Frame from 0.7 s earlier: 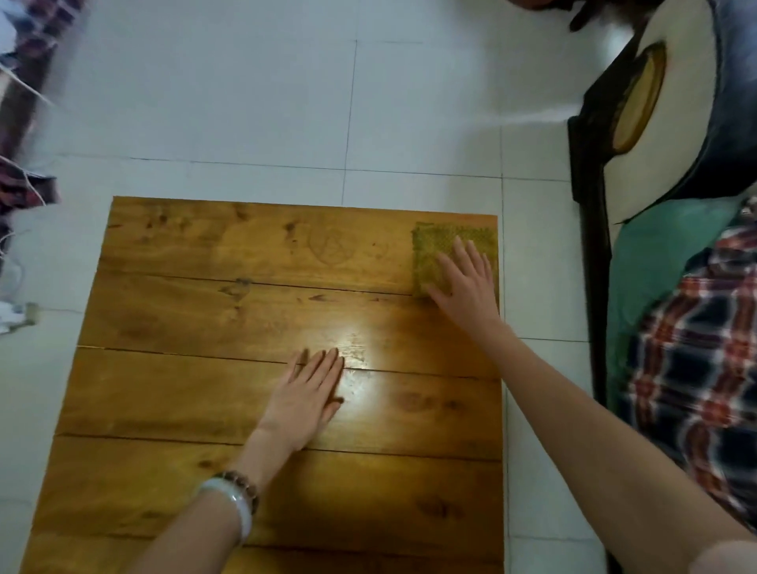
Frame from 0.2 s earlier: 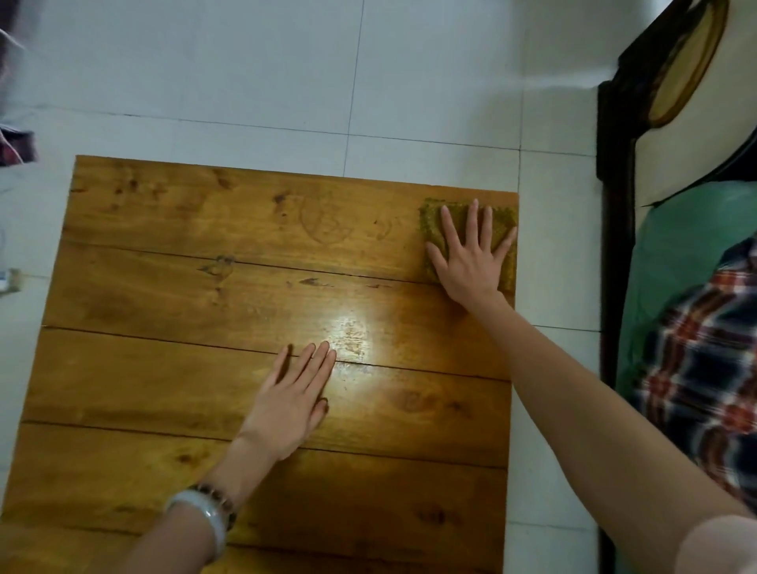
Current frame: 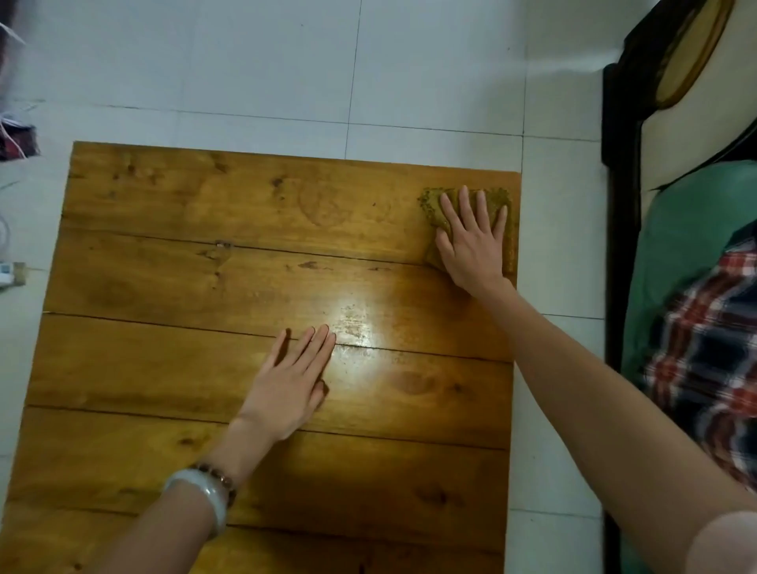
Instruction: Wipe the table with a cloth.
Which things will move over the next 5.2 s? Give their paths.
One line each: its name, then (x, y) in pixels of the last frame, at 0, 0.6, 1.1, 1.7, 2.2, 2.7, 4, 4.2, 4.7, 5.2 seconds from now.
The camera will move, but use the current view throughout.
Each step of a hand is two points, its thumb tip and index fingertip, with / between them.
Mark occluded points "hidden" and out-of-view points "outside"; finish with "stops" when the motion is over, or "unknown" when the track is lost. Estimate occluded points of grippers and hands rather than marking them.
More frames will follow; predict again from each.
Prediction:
olive-yellow cloth: (467, 227) (435, 387) (445, 496) (400, 507) (383, 505) (375, 483) (319, 503) (231, 448) (240, 502) (324, 493)
left hand: (325, 380)/(327, 336) (288, 491)/(278, 435) (298, 568)/(264, 494) (300, 564)/(264, 492) (299, 564)/(262, 495) (298, 563)/(261, 495) outside/(197, 530) outside/(197, 530) outside/(172, 537) outside/(157, 542)
right hand: (439, 227)/(446, 195) (405, 404)/(400, 360) (425, 497)/(434, 442) (367, 532)/(367, 484) (350, 533)/(349, 485) (348, 517)/(340, 469) (307, 544)/(292, 499) (212, 486)/(193, 446) (231, 540)/(206, 506) (312, 528)/(300, 483)

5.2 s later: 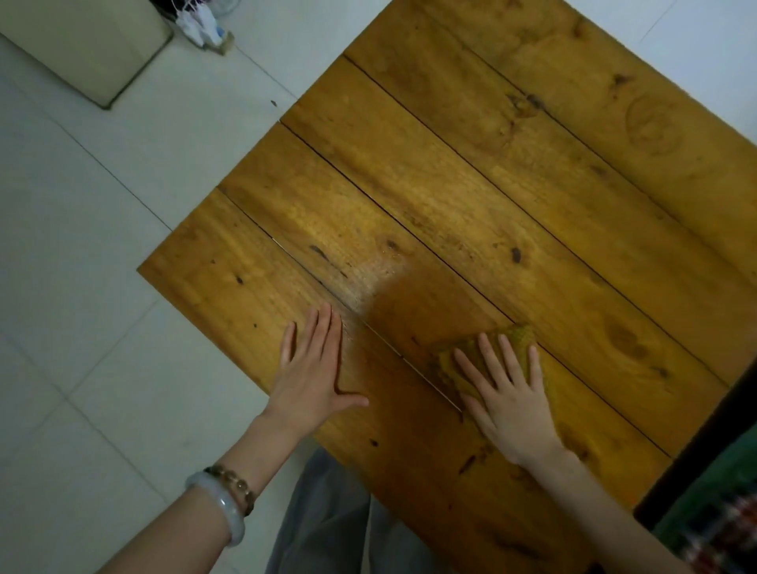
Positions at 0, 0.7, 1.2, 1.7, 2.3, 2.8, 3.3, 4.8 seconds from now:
olive-yellow cloth: (490, 369) (638, 371) (451, 272) (415, 434) (395, 267) (466, 438) (442, 413) (450, 409)
left hand: (376, 396)/(332, 304) (375, 407)/(332, 314) (352, 406)/(333, 311) (334, 432)/(333, 327) (333, 431)/(328, 328) (335, 429)/(332, 327) (336, 432)/(332, 329) (392, 404)/(389, 342)
right hand: (463, 390)/(461, 348) (605, 362)/(626, 331) (411, 273)/(430, 239) (378, 455)/(381, 407) (358, 270)/(372, 235) (430, 447)/(442, 405) (402, 417)/(417, 377) (478, 424)/(505, 408)

